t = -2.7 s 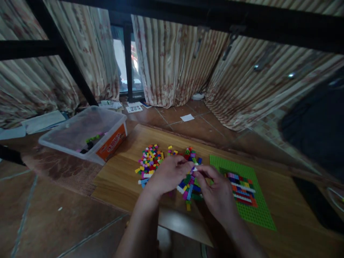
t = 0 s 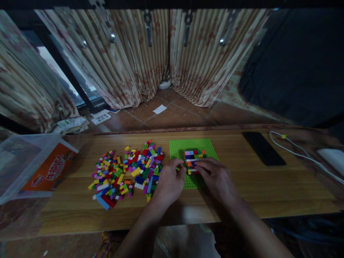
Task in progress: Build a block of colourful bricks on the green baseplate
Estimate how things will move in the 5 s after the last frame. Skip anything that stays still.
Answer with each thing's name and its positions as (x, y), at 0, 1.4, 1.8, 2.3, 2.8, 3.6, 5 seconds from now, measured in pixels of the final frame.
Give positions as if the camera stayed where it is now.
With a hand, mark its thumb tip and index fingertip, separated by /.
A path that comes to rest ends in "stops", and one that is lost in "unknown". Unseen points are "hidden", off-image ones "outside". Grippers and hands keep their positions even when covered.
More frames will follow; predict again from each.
left hand: (184, 168)/(186, 163) (189, 172)/(189, 167) (183, 169)/(186, 165) (128, 156)/(135, 154) (133, 152)/(132, 154) (134, 154)/(138, 154) (131, 161)/(141, 154)
right hand: (197, 166)/(192, 166) (197, 167)/(193, 167) (205, 161)/(202, 160) (199, 163)/(200, 160) (194, 165)/(194, 162) (190, 167)/(189, 165) (186, 169)/(184, 167)

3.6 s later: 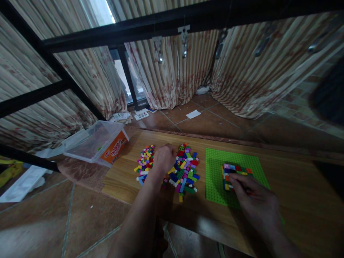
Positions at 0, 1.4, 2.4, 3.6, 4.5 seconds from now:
left hand: (172, 151)/(174, 152) (169, 156)/(177, 153) (181, 155)/(185, 156) (182, 158)/(184, 159) (189, 153)/(191, 155)
right hand: (232, 180)/(229, 178) (227, 181)/(223, 178) stops

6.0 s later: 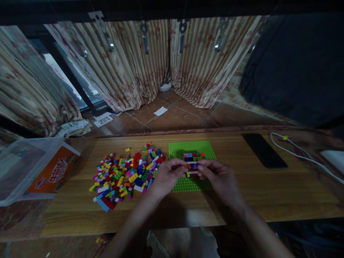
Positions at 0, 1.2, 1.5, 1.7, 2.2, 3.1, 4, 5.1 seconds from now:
left hand: (187, 168)/(188, 167) (185, 170)/(189, 170) (185, 170)/(189, 170) (185, 171)/(189, 171) (185, 170)/(188, 171) (185, 173)/(189, 168) (134, 150)/(134, 147) (137, 149)/(137, 148)
right hand: (198, 167)/(197, 165) (197, 168)/(193, 168) (196, 168)/(192, 169) (197, 168)/(193, 170) (196, 168)/(192, 172) (207, 161)/(209, 158) (162, 180)/(159, 174) (157, 179)/(153, 176)

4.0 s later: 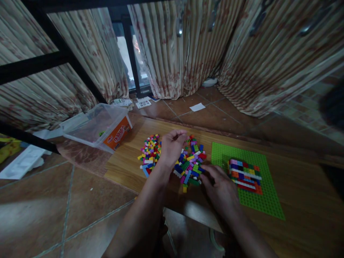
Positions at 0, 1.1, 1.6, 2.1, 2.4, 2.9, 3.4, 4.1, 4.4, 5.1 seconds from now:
long blue brick: hidden (203, 170) (208, 170) (208, 168) stops
small white brick: (200, 182) (200, 182) (200, 182) (200, 182) (200, 181) (205, 174) (254, 175) (246, 173) stops
left hand: (188, 136)/(188, 133) (192, 136)/(190, 135) (200, 138)/(196, 138) (187, 133)/(182, 133) (185, 132)/(181, 133) (189, 134)/(185, 133) (202, 141)/(198, 139) (228, 169)/(232, 170) stops
right hand: (203, 174)/(199, 167) (200, 171)/(196, 167) (204, 172)/(202, 165) (206, 172)/(201, 167) (202, 183)/(196, 180) (210, 178)/(202, 178) (257, 178)/(252, 174) (250, 176)/(247, 174) stops

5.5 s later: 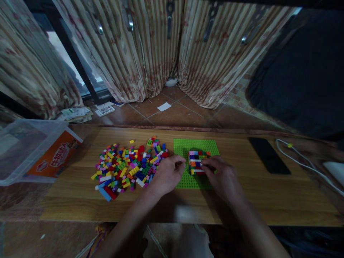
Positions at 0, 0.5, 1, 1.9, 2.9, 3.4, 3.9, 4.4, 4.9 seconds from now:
small pale brick: hidden hidden hidden hidden hidden hidden (158, 180) (192, 164) (204, 162)
left hand: (185, 165)/(189, 164) (185, 165)/(189, 165) (185, 165)/(189, 165) (187, 170)/(192, 168) (162, 147)/(165, 145) (136, 139)/(139, 138) (139, 140)/(140, 139) (144, 139)/(145, 139) (152, 141)/(152, 140)
right hand: (204, 165)/(201, 165) (204, 164)/(202, 166) (204, 164)/(200, 167) (204, 166)/(198, 165) (209, 162)/(206, 159) (168, 182)/(160, 182) (159, 182)/(156, 185) (195, 168)/(190, 165) (206, 162)/(203, 163)

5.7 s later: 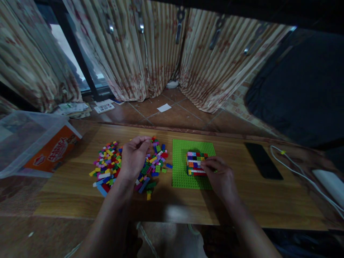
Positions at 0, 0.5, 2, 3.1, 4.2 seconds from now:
small lime green brick: (164, 171) (164, 171) (162, 175) (205, 168) (202, 165)
left hand: (152, 141)/(153, 140) (149, 139)/(148, 139) (150, 140)/(150, 139) (168, 149)/(169, 148) (165, 149)/(166, 148)
right hand: (202, 164)/(200, 167) (209, 161)/(207, 161) (162, 180)/(160, 180) (206, 167)/(202, 166) (203, 165)/(203, 166)

